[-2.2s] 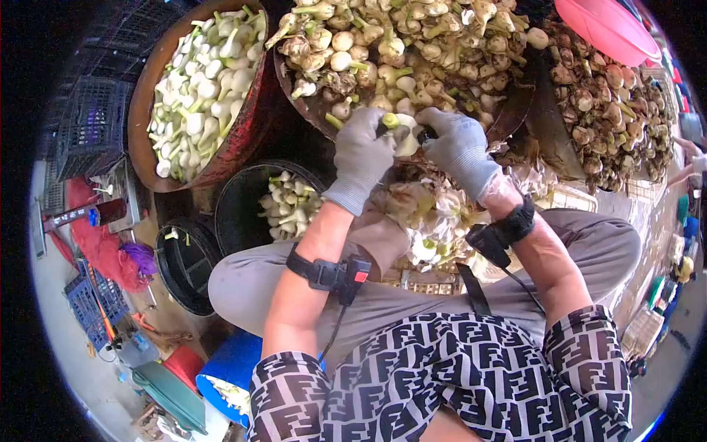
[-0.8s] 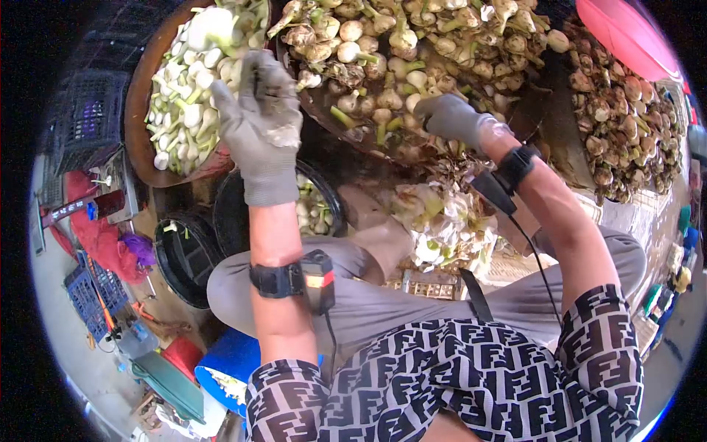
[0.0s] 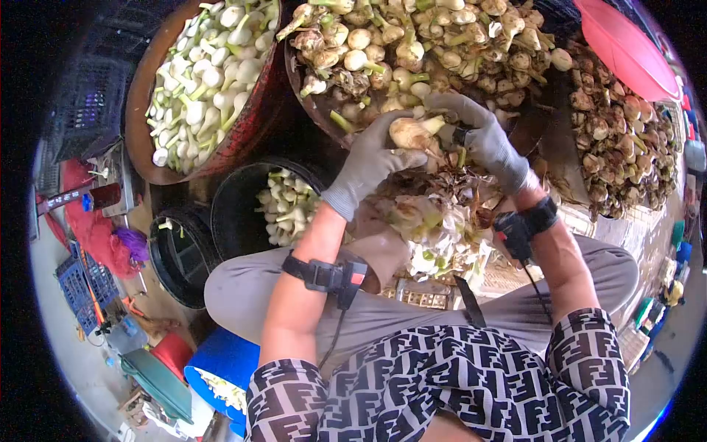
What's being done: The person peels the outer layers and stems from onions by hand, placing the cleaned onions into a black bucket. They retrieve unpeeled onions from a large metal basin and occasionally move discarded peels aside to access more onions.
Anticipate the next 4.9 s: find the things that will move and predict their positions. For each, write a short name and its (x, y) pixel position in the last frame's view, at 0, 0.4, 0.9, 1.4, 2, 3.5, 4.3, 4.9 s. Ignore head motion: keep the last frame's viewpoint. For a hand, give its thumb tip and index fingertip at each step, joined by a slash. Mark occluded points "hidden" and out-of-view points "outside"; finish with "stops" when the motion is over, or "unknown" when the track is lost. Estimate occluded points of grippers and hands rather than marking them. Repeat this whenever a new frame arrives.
large onion with stem: (409, 133) (410, 140) (399, 131) (399, 131) (418, 143) (436, 162) (428, 169) (431, 161)
small black-handled knife: (455, 135) (444, 144) (434, 152) (451, 156) (508, 156) (445, 252) (450, 172) (453, 175)
left hand: (429, 162)/(411, 115) (426, 166)/(410, 123) (379, 117)/(404, 122) (383, 113)/(375, 118) (406, 145)/(405, 134) (414, 156)/(427, 155) (427, 172)/(426, 159) (422, 170)/(426, 159)
right hand: (442, 128)/(432, 108) (432, 134)/(430, 137) (428, 149)/(426, 133) (436, 158)/(431, 144) (492, 165)/(493, 150) (444, 253)/(443, 245) (450, 174)/(452, 161) (453, 176)/(455, 164)

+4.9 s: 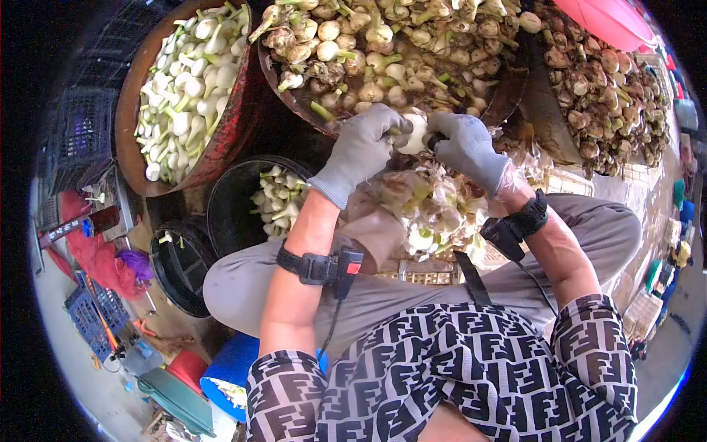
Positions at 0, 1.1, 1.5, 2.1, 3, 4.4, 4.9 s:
large onion with stem: (412, 134) (190, 53) stops
onion with green stem: hidden hidden hidden (376, 101) (383, 120) (381, 124) (189, 88)
small black-handled knife: (432, 140) hidden hidden (385, 80) (400, 104) (429, 115) hidden
left hand: (399, 138)/(401, 126) (233, 70)/(267, 54) (276, 62)/(296, 54) (378, 107)/(339, 69) (393, 135)/(371, 89) (371, 98)/(366, 100) (180, 96)/(220, 63)
right hand: (432, 141)/(433, 130) (419, 94)/(415, 91) (380, 83)/(381, 82) (387, 84)/(381, 82) (391, 116)/(389, 112) (409, 130)/(406, 121) (465, 156)/(459, 145)

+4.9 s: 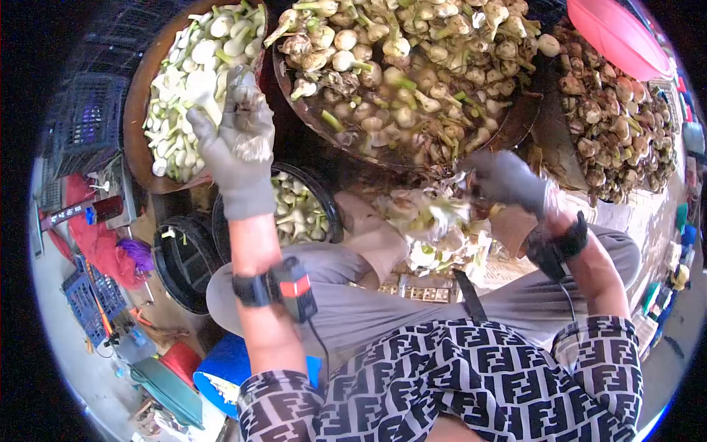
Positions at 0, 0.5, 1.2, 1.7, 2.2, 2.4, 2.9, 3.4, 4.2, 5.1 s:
small onion with green stem: hidden hidden hidden (381, 125) (391, 142) (382, 139) (373, 138) (379, 148) hidden hidden
small black-handled knife: hidden hidden hidden (415, 116) (410, 134) (413, 140) (415, 145) (422, 147) hidden (406, 123)
left hand: (191, 106)/(234, 73) (303, 89)/(325, 86) (350, 98)/(359, 99) (391, 143)/(374, 104) (398, 157)/(390, 120) (394, 145)/(385, 124) (356, 119)/(374, 127) (371, 128)/(366, 120) (314, 172)/(295, 164) (389, 151)/(374, 113)
right hand: (474, 183)/(468, 170) (415, 101)/(420, 102) (412, 105)/(411, 105) (400, 112)/(393, 112) (407, 142)/(399, 136) (409, 140)/(401, 130) (403, 151)/(397, 140) (412, 157)/(406, 150) (432, 133)/(419, 123) (410, 134)/(397, 128)

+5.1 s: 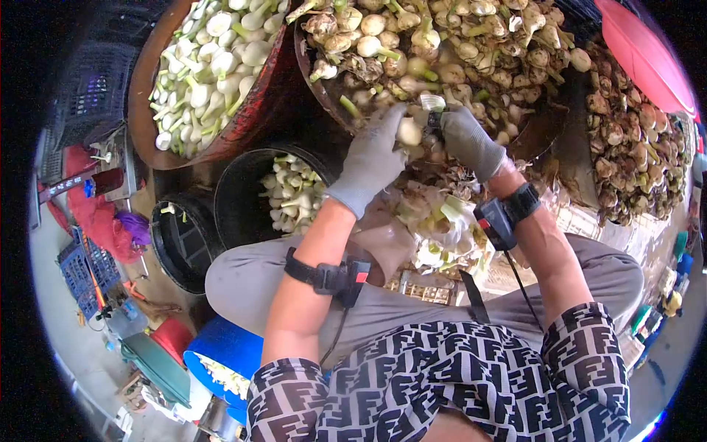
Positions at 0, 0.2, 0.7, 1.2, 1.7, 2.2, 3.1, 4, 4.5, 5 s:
small onion with green stem: (410, 130) (412, 135) (408, 132) (397, 126) (401, 141) (340, 125) hidden hidden hidden hidden
small black-handled knife: (432, 120) (440, 127) (444, 133) (444, 136) (445, 142) (449, 211) (411, 160) (436, 128) (427, 135) (425, 132)
left hand: (412, 148)/(401, 106) (416, 152)/(407, 113) (413, 146)/(409, 117) (373, 106)/(393, 110) (391, 124)/(379, 117) (316, 118)/(326, 111) (297, 154)/(281, 145) (396, 152)/(394, 103) (402, 149)/(399, 112) (401, 146)/(399, 109)
right hand: (435, 132)/(421, 124) (427, 134)/(427, 127) (433, 128)/(428, 130) (428, 135)/(423, 116) (428, 151)/(427, 138) (442, 217)/(440, 218) (416, 157)/(386, 144) (422, 126)/(417, 98) (416, 130)/(412, 131) (414, 131)/(411, 133)

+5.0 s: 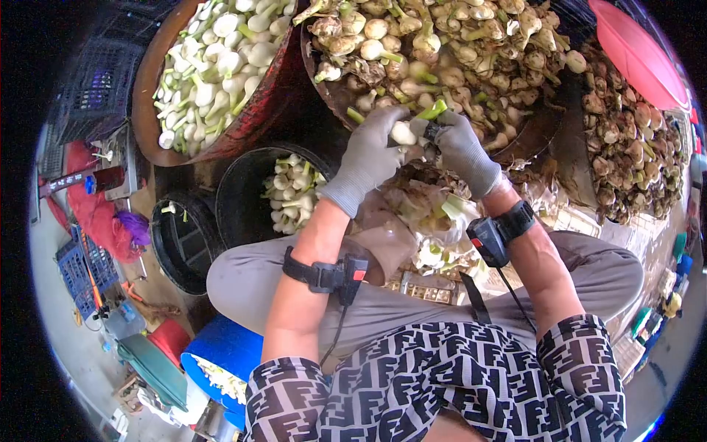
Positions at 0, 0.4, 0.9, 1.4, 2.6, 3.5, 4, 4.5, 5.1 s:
small onion with long green stem: (403, 133) (397, 130) (393, 134) (383, 128) hidden hidden hidden hidden hidden
large onion with pale stem: hidden hidden hidden hidden (408, 135) (409, 138) (405, 129) (414, 138) (428, 157)
small black-handled knife: (428, 129) (433, 131) (445, 131) (468, 128) (445, 123) (448, 144) (462, 149) (503, 149) (444, 147)
left hand: (405, 143)/(403, 107) (386, 110)/(403, 119) (372, 114)/(398, 124) (378, 107)/(379, 103) (407, 153)/(397, 91) (392, 109)/(416, 116) (382, 100)/(390, 109) (405, 123)/(402, 116) (427, 141)/(428, 126)
right hand: (417, 127)/(414, 130) (422, 129)/(420, 120) (436, 142)/(427, 136) (447, 143)/(447, 131) (440, 125)/(432, 117) (442, 141)/(437, 131) (440, 151)/(434, 139) (476, 163)/(473, 147) (447, 150)/(451, 139)

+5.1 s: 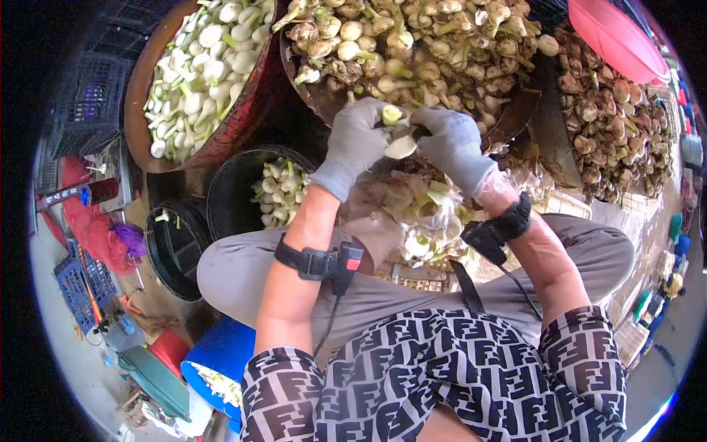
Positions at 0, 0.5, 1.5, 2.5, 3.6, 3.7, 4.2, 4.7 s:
large onion with pale stem: (400, 141) (395, 124) (201, 46) hidden hidden hidden hidden hidden
small tan onion with stem: hidden hidden (411, 92) (384, 105) (385, 118) (385, 118) (387, 123) (379, 114)
small black-handled knife: (416, 131) (457, 159) hidden (422, 108) (414, 114) (412, 115) (408, 116) (416, 122)
left hand: (398, 127)/(398, 112) (366, 119)/(366, 96) (210, 81)/(241, 59) (399, 123)/(377, 92) (388, 133)/(384, 99) (388, 132)/(383, 99) (384, 135)/(387, 105) (383, 115)/(385, 108)
right hand: (419, 134)/(422, 124) (457, 162)/(460, 153) (422, 101)/(418, 97) (408, 96)/(396, 109) (405, 108)/(400, 108) (403, 105)/(400, 107) (399, 106)/(400, 117) (405, 127)/(400, 111)

